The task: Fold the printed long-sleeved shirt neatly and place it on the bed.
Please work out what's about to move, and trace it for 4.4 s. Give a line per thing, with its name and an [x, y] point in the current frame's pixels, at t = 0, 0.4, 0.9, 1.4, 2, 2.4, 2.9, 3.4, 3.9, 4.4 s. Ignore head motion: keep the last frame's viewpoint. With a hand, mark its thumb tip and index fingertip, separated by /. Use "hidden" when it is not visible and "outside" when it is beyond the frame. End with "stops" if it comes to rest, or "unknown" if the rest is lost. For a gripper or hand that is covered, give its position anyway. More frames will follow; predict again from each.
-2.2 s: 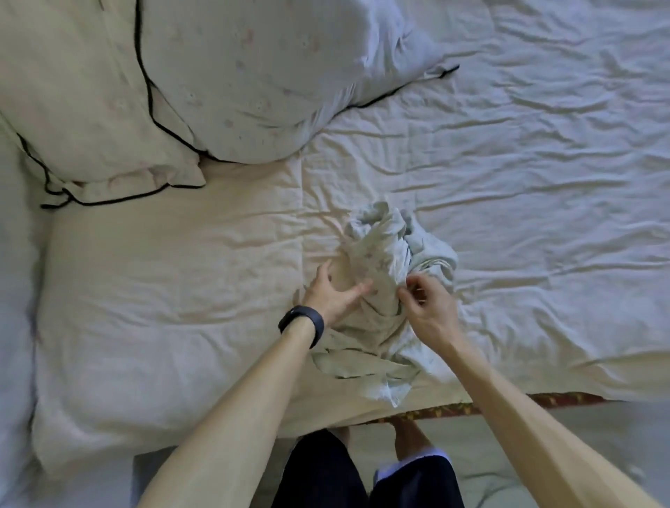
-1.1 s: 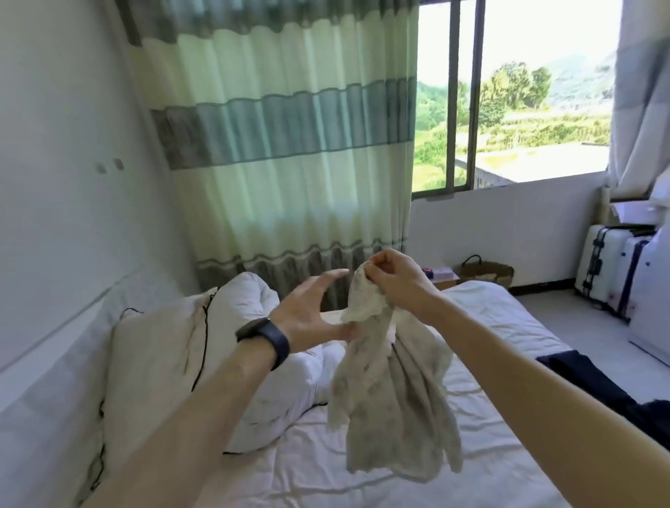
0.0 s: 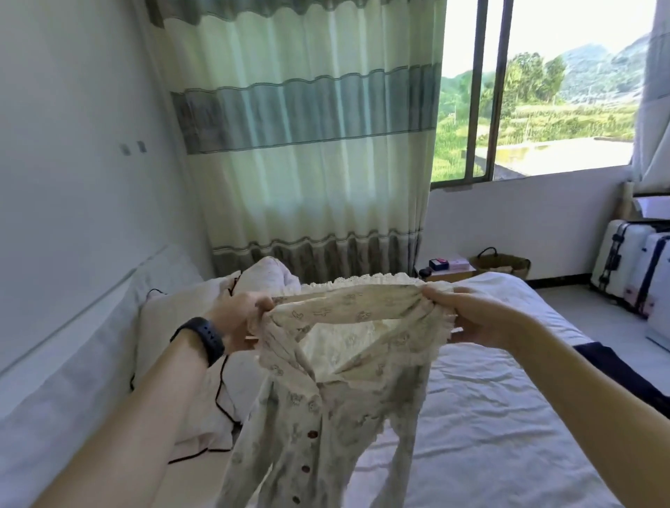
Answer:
pale printed long-sleeved shirt: [333, 403] [354, 452] [338, 459] [307, 429] outside outside outside outside [358, 480] [363, 502]
left hand: [273, 306]/[277, 298] [274, 367]/[287, 367] [281, 343]/[263, 351] [259, 350]/[254, 378] [221, 448]/[233, 449] [233, 455]/[222, 458] outside outside [303, 391]/[290, 384] outside
right hand: [421, 290]/[415, 303] [399, 339]/[396, 340] [364, 385]/[364, 349] [358, 329]/[356, 353] [381, 391]/[397, 414] [413, 417]/[425, 432] [512, 502]/outside [469, 447]/[480, 453] [387, 376]/[394, 375] outside

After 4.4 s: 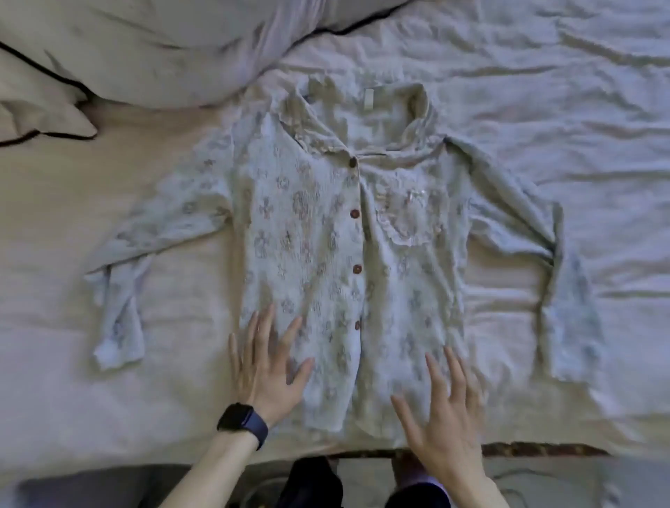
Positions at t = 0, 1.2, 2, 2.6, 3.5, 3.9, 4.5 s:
pale printed long-sleeved shirt: [354, 257] [359, 291] [360, 298] [362, 293] [355, 308] [355, 308] [377, 297]
left hand: [310, 362]/[297, 316] [241, 467]/[238, 436] [310, 471]/[325, 476] [247, 424]/[237, 426] [318, 369]/[307, 326] [331, 327]/[319, 291] [477, 291]/[467, 273]
right hand: [397, 397]/[429, 354] [486, 471]/[490, 456] [414, 465]/[403, 459] [472, 429]/[473, 436] [381, 376]/[401, 340] [384, 324]/[396, 287] outside

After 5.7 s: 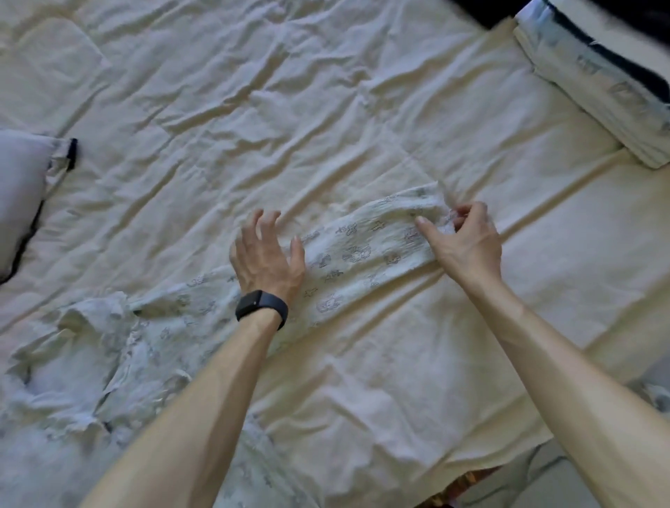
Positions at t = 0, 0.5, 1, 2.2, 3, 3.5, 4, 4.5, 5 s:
pale printed long-sleeved shirt: [147, 435] [130, 498] outside [158, 489] [163, 472] [162, 475] [162, 475] [162, 475] outside
left hand: [295, 241]/[276, 221] [285, 299]/[282, 292] outside [123, 370]/[114, 372] [157, 326]/[147, 316] [157, 405]/[131, 377] outside outside outside
right hand: [418, 219]/[454, 215] [388, 224]/[390, 208] outside [186, 410]/[189, 413] [213, 383]/[213, 387] [172, 411]/[190, 394] [140, 390]/[148, 340] [143, 505]/[137, 458] outside

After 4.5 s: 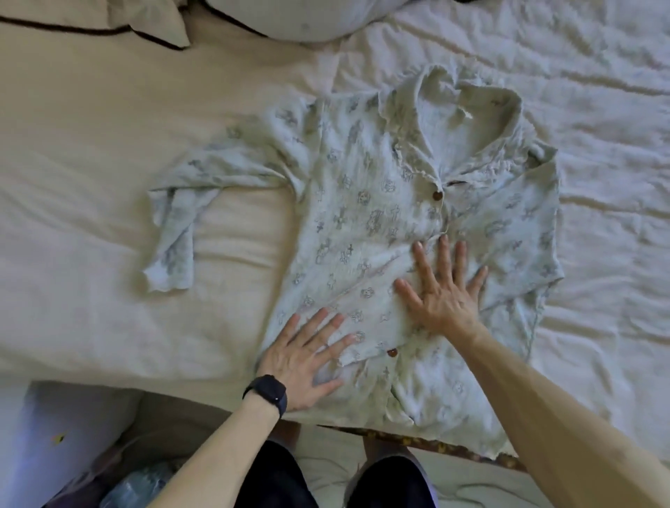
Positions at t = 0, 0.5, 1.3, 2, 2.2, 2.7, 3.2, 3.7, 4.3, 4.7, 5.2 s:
pale printed long-sleeved shirt: [408, 267] [399, 266] [376, 257] [371, 258] [386, 262] [357, 253] [327, 244] [299, 133] [271, 177] [303, 217] [419, 277]
left hand: [341, 377]/[349, 332] [178, 241]/[150, 229] [158, 202]/[137, 199] [27, 117]/[49, 112] [47, 174]/[65, 135] [30, 150]/[39, 141] outside [26, 143]/[8, 129] [25, 147]/[23, 154] [67, 111]/[60, 95] [344, 275]/[340, 239]
right hand: [399, 279]/[419, 243] [241, 239]/[254, 195] [213, 182]/[218, 152] [253, 151]/[253, 138] [225, 218]/[236, 188] [181, 211]/[192, 177] [165, 196]/[177, 179] [68, 123]/[83, 118] [26, 104]/[30, 83] [111, 95]/[96, 92] [520, 293]/[515, 301]

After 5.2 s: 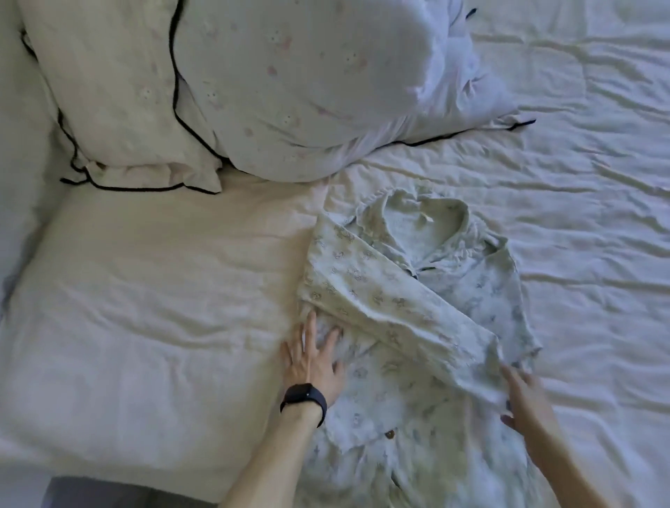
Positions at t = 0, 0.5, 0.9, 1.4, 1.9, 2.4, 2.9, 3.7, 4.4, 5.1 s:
pale printed long-sleeved shirt: [414, 356] [403, 358] [409, 364] [397, 341] [402, 347] [404, 352] [404, 352] [408, 344] [412, 363] [410, 364]
left hand: [340, 356]/[335, 324] [341, 358]/[333, 331] [320, 307]/[310, 286] [305, 302]/[309, 284] [321, 290]/[315, 292] [367, 259]/[361, 228] [391, 335]/[394, 302] [294, 475]/[271, 478] outside outside/[369, 498]
right hand: [498, 365]/[498, 374] [521, 405]/[520, 418] [444, 339]/[460, 332] [334, 217]/[339, 222] [338, 209]/[346, 203] [414, 343]/[432, 318] [452, 386]/[473, 360] outside outside outside

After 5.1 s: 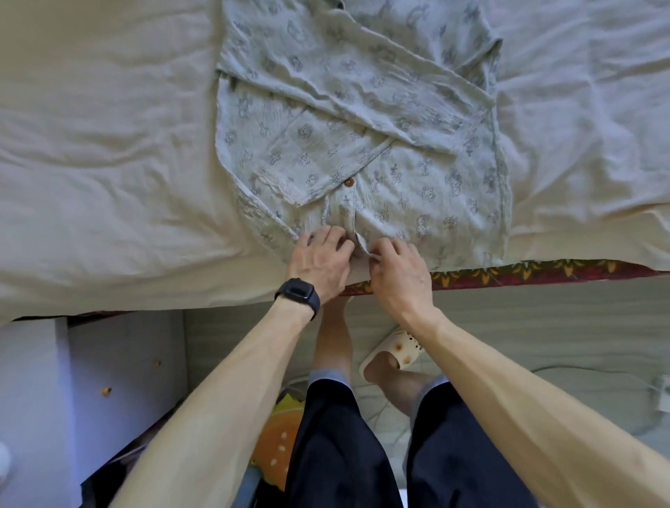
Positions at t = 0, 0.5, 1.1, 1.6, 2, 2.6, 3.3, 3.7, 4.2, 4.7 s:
pale printed long-sleeved shirt: [358, 115] [360, 104] [360, 116] [372, 163] [370, 159] [356, 97] [360, 97] [358, 93] [366, 103] [363, 91]
left hand: [343, 261]/[342, 249] [304, 230]/[276, 247] [212, 274]/[214, 279] [176, 356]/[190, 353] [135, 298]/[150, 283] outside [253, 28]/[252, 7] [277, 84]/[269, 65] [289, 103]/[265, 101] [262, 88]/[307, 86]
right hand: [379, 263]/[377, 253] [451, 242]/[486, 230] [510, 244]/[514, 252] [611, 303]/[614, 311] [632, 264]/[624, 242] outside [412, 7]/[416, 6] [436, 57]/[442, 42] [357, 45]/[381, 36] [397, 96]/[372, 51]

